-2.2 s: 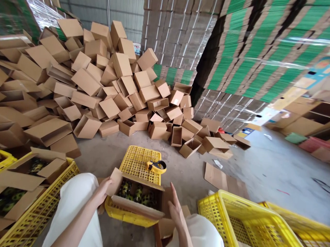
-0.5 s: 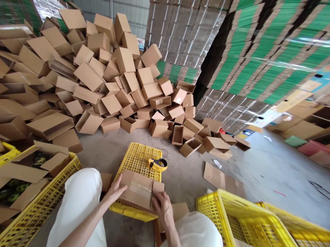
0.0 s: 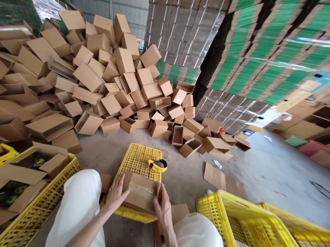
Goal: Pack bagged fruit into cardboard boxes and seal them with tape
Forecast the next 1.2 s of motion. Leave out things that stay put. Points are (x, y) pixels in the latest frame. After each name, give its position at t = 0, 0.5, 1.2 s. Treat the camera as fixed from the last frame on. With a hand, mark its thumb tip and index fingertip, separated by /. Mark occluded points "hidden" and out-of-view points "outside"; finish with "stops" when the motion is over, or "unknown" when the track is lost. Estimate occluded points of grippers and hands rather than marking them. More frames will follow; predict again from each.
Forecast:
left hand: (128, 186)/(124, 174) (125, 179)/(125, 173) (127, 183)/(125, 173)
right hand: (158, 195)/(162, 184) (165, 191)/(163, 188) (149, 200)/(153, 184)

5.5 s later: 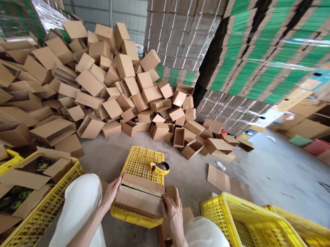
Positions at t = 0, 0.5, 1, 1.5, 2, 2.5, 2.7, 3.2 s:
left hand: (122, 177)/(126, 176) (128, 185)/(128, 176) (119, 178)/(120, 172) (115, 176)/(121, 175) (123, 191)/(127, 181) (120, 190)/(126, 178) (120, 186)/(125, 180) (123, 188)/(124, 183)
right hand: (163, 201)/(161, 194) (150, 204)/(153, 190) (168, 202)/(164, 191) (154, 209)/(156, 219) (151, 200)/(154, 180) (164, 207)/(158, 199) (165, 222)/(158, 202) (163, 197)/(164, 186)

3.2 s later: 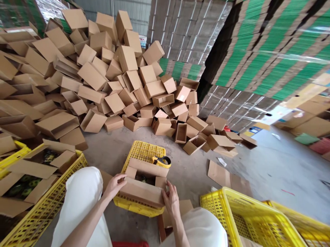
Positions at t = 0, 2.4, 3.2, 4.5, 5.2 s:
left hand: (126, 180)/(127, 176) (129, 185)/(128, 170) (127, 179)/(129, 166) (123, 174)/(123, 173) (124, 174)/(123, 173)
right hand: (165, 190)/(167, 180) (164, 187)/(163, 184) (164, 193)/(168, 177) (172, 198)/(163, 184) (171, 199)/(163, 186)

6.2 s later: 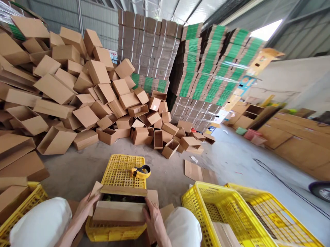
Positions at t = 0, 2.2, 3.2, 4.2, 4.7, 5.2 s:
cardboard box of bagged fruit: (122, 206) (121, 208) (120, 213) (121, 211) (119, 212) (122, 203)
left hand: (98, 193)/(99, 191) (101, 193)/(100, 184) stops
right hand: (146, 209)/(143, 198) (143, 208)/(146, 196) (147, 211)/(142, 196) (181, 199)/(181, 193) (146, 208)/(144, 191) (146, 183)/(145, 184)

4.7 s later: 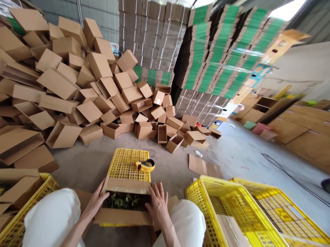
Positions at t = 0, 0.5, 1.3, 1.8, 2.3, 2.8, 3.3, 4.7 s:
cardboard box of bagged fruit: (125, 202) (128, 193) (129, 195) (129, 190) (129, 189) (128, 191) (130, 193) (126, 197)
left hand: (109, 188)/(106, 175) (105, 184)/(105, 175) (116, 190)/(116, 183) (109, 185)/(112, 181) (110, 187)/(108, 173) (108, 185)/(101, 175) (128, 188)/(110, 188) (106, 206)/(107, 199)
right hand: (151, 199)/(149, 183) (151, 175)/(150, 176) (153, 205)/(146, 194) (149, 191)/(149, 184) (150, 178)/(150, 171) (148, 187)/(146, 180) (146, 186)/(147, 194) (149, 192)/(147, 200)

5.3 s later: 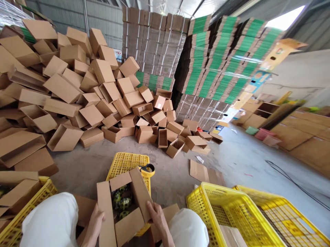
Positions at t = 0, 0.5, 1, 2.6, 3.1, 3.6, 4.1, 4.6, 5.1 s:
cardboard box of bagged fruit: (124, 204) (124, 205) (129, 201) (124, 197) (124, 205) (126, 208) (126, 210) (126, 203) (128, 203)
left hand: (103, 213)/(105, 202) (104, 214)/(104, 204) (121, 206)/(118, 195) unknown

